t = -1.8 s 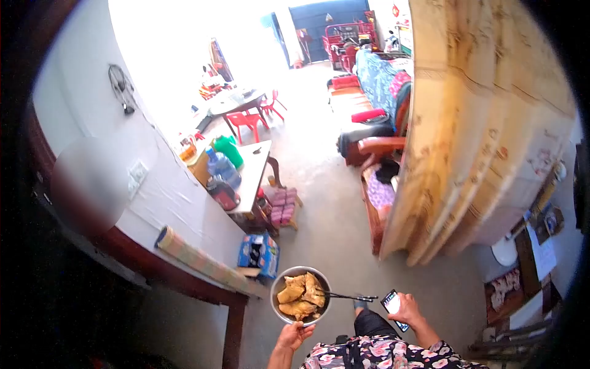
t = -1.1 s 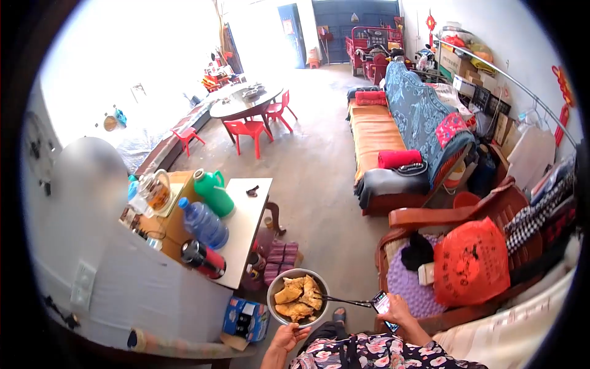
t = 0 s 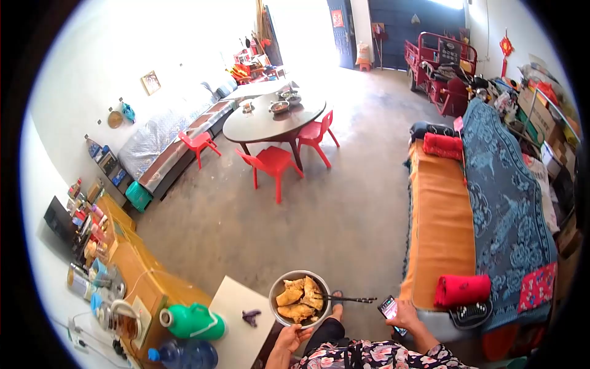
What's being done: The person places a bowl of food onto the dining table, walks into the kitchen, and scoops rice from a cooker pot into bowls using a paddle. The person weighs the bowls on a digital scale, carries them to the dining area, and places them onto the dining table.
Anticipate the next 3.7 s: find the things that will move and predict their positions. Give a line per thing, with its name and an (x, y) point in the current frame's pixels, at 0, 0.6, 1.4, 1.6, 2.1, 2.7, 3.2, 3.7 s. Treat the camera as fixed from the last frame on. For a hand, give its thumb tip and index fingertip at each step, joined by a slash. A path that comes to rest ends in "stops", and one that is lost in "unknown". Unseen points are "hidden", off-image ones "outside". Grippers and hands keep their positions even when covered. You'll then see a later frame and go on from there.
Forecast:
metal bowl of fried food with chopsticks: (300, 300) (285, 197) (282, 142) (279, 136) (274, 126) stops
smartphone: (392, 314) (372, 220) (338, 141) (333, 132) (318, 114) (310, 116) (311, 123) (311, 126)
left hand: (298, 326)/(304, 324) (287, 219)/(292, 218) (285, 153)/(288, 154) (282, 145)/(285, 147) (280, 133)/(282, 134) (282, 136)/(284, 137) (286, 132)/(291, 134) (314, 147)/(316, 146)
right hand: (387, 321)/(396, 302) (369, 225)/(374, 210) (337, 143)/(339, 136) (331, 134)/(333, 128) (318, 114)/(317, 111) (314, 116)/(308, 114) (312, 125)/(304, 125) (316, 127)/(308, 131)

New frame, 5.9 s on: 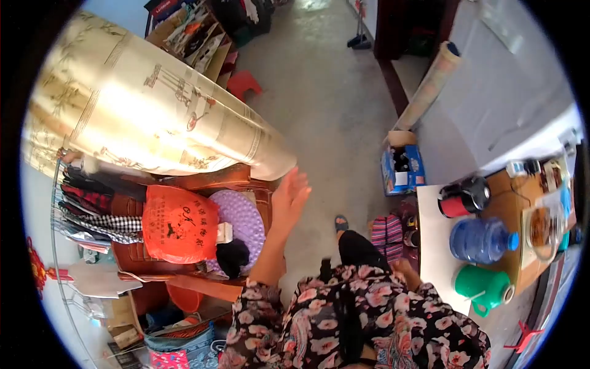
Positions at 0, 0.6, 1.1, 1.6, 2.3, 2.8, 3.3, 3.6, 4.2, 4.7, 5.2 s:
left hand: (308, 191)/(297, 169) (277, 45)/(266, 36) outside outside outside (283, 12)/(285, 12) outside outside outside stops
right hand: (392, 265)/(393, 269) (367, 127)/(369, 129) (365, 94)/(366, 96) (345, 19)/(345, 21) (338, 10)/(339, 11) outside outside outside outside outside outside

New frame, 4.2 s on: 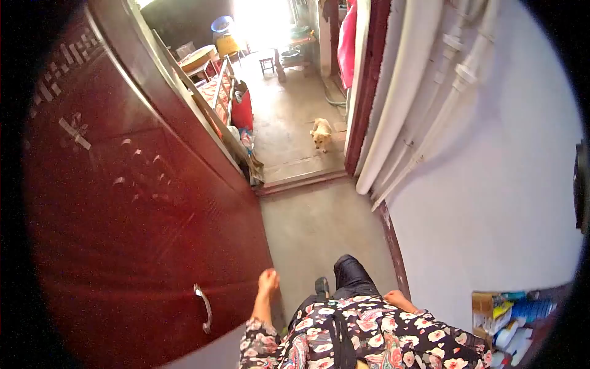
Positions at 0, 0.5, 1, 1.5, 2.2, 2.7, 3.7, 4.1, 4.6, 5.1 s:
left hand: (275, 273)/(277, 273) (273, 194)/(273, 196) (258, 140)/(258, 141) (260, 69)/(260, 71) (277, 70)/(277, 73) (309, 56)/(308, 59) (381, 33)/(381, 36) (387, 20)/(386, 22) (360, 11)/(359, 13) (342, 11)/(342, 18)
right hand: (382, 297)/(382, 299) (350, 169)/(350, 172) (327, 131)/(328, 133) (321, 97)/(321, 99) (329, 77)/(328, 79) (337, 57)/(337, 58) (400, 54)/(399, 56) (416, 61)/(417, 61) (418, 49)/(418, 50) (394, 35)/(394, 36)

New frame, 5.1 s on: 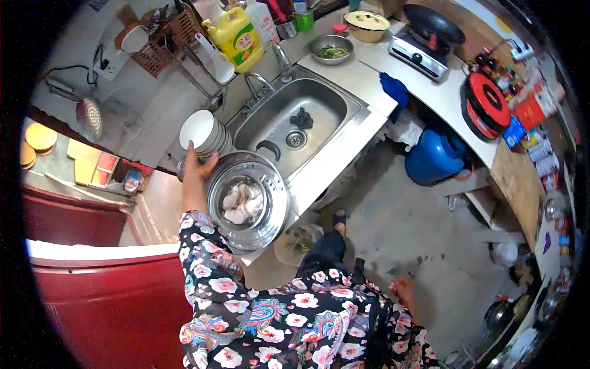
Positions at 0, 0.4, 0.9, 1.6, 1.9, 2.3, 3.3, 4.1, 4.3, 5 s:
stack of white bowls: (203, 133) (198, 133) (195, 144) (195, 150) (193, 145) (190, 142) (227, 72) (227, 161) stops
white rice paddle: (136, 40) (136, 40) (136, 40) (136, 40) (136, 40) (136, 40) (136, 40) (128, 53) (120, 44) (120, 55)
left hand: (190, 138)/(204, 149) (197, 145)/(204, 150) (198, 159)/(200, 158) (196, 168)/(194, 167) (197, 163)/(199, 163) (194, 163)/(186, 162) (224, 91)/(203, 88) (237, 175)/(231, 172) (236, 183)/(231, 179) (236, 180)/(229, 177)
right hand: (400, 279)/(396, 280) (412, 232)/(413, 240) (425, 187)/(427, 193) (260, 135)/(262, 138) (204, 130)/(215, 132) (198, 138)/(211, 125) (244, 63)/(236, 40) (136, 44)/(132, 39) (126, 34)/(125, 29) (121, 47)/(123, 41)

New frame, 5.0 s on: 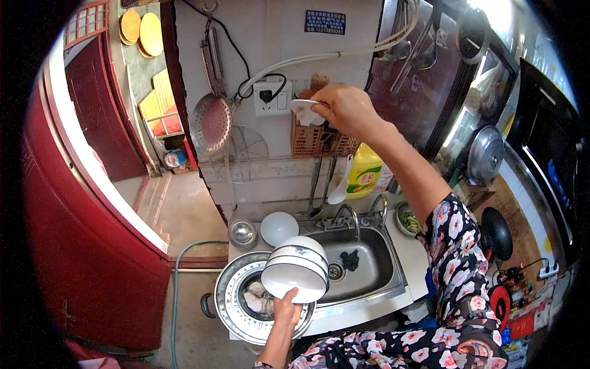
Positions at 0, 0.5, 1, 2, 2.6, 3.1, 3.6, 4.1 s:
stack of white bowls: (296, 270) (297, 272) (342, 278) outside hidden hidden hidden hidden
white rice paddle: (307, 109) (328, 74) (416, 312) hidden hidden hidden hidden hidden
left hand: (297, 291)/(288, 279) (299, 293)/(290, 279) (335, 298)/(328, 284) outside unknown
right hand: (316, 105)/(320, 99) (340, 73)/(338, 64) (432, 298)/(431, 288) unknown

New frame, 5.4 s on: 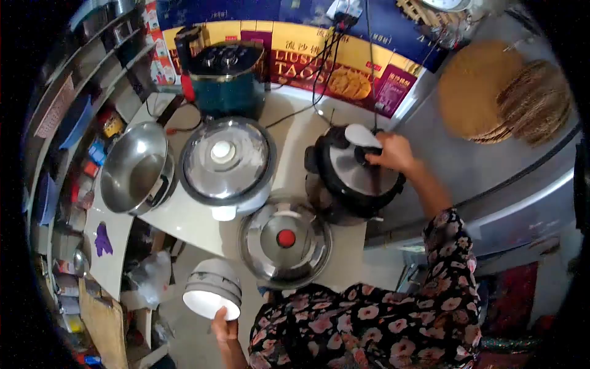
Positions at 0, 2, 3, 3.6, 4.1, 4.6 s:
stack of white bowls: (213, 290) (192, 219) (203, 229) stops
white rice paddle: (363, 137) (439, 297) (383, 279) (302, 245) (285, 244) (302, 249)
black and steel pressure cooker lid: (360, 164) (410, 308) (372, 295) (307, 266) (302, 253) (306, 253)
left hand: (224, 311)/(216, 298) (184, 226)/(194, 229) (293, 247)/(304, 234) (239, 235)/(233, 220) (240, 246)/(231, 231) (250, 258)/(244, 245)
right hand: (370, 157)/(381, 143) (424, 312)/(438, 311) (375, 298)/(388, 295) (302, 268)/(314, 253) (296, 263)/(301, 250) (312, 268)/(320, 248)

